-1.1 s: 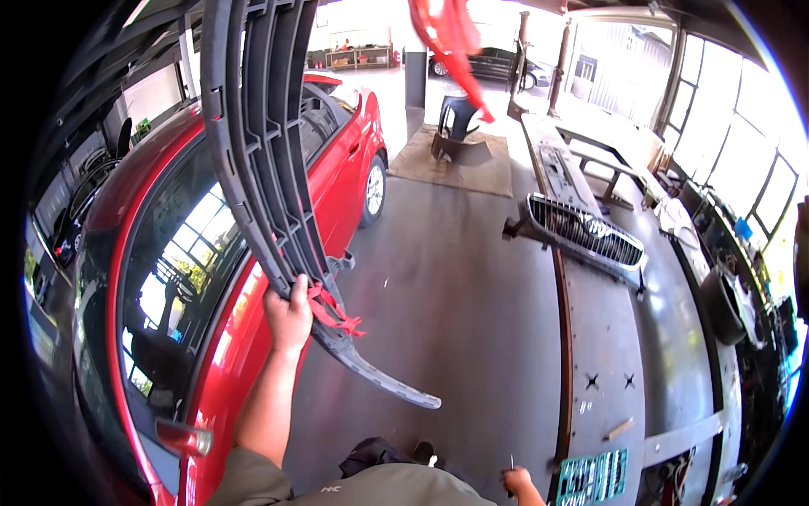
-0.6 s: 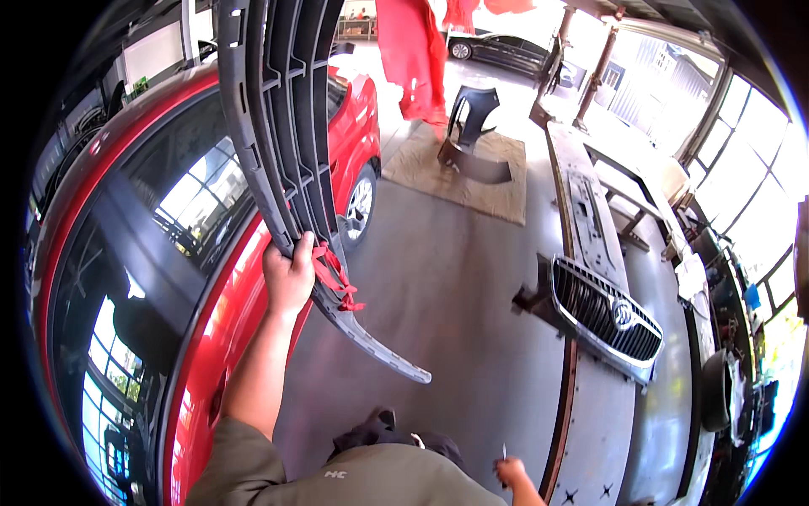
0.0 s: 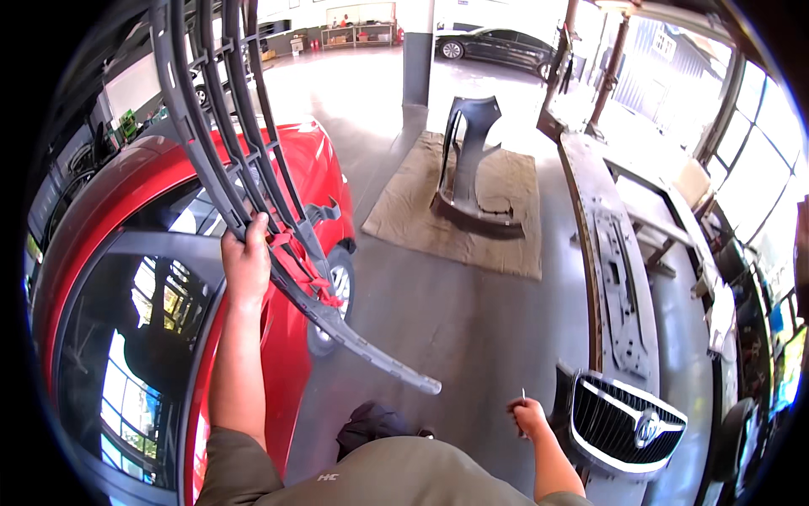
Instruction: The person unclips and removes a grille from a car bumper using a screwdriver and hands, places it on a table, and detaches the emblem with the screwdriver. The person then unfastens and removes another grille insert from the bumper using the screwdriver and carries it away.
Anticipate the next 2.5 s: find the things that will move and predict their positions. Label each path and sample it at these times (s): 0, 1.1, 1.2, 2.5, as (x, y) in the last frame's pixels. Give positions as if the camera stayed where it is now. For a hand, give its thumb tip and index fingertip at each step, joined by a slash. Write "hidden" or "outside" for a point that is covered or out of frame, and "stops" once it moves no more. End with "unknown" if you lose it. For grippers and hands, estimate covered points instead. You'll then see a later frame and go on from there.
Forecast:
long curved black grille insert with red ribbons: (222, 126) (365, 42) (366, 44) (418, 108)
red-handled screwdriver: (522, 406) (479, 138) (478, 138) (420, 119)
left hand: (259, 213)/(265, 203) (366, 61)/(370, 64) (368, 63)/(372, 66) (410, 123)/(408, 128)
right hand: (517, 412)/(508, 409) (468, 141)/(470, 143) (468, 140)/(470, 142) (433, 121)/(431, 125)

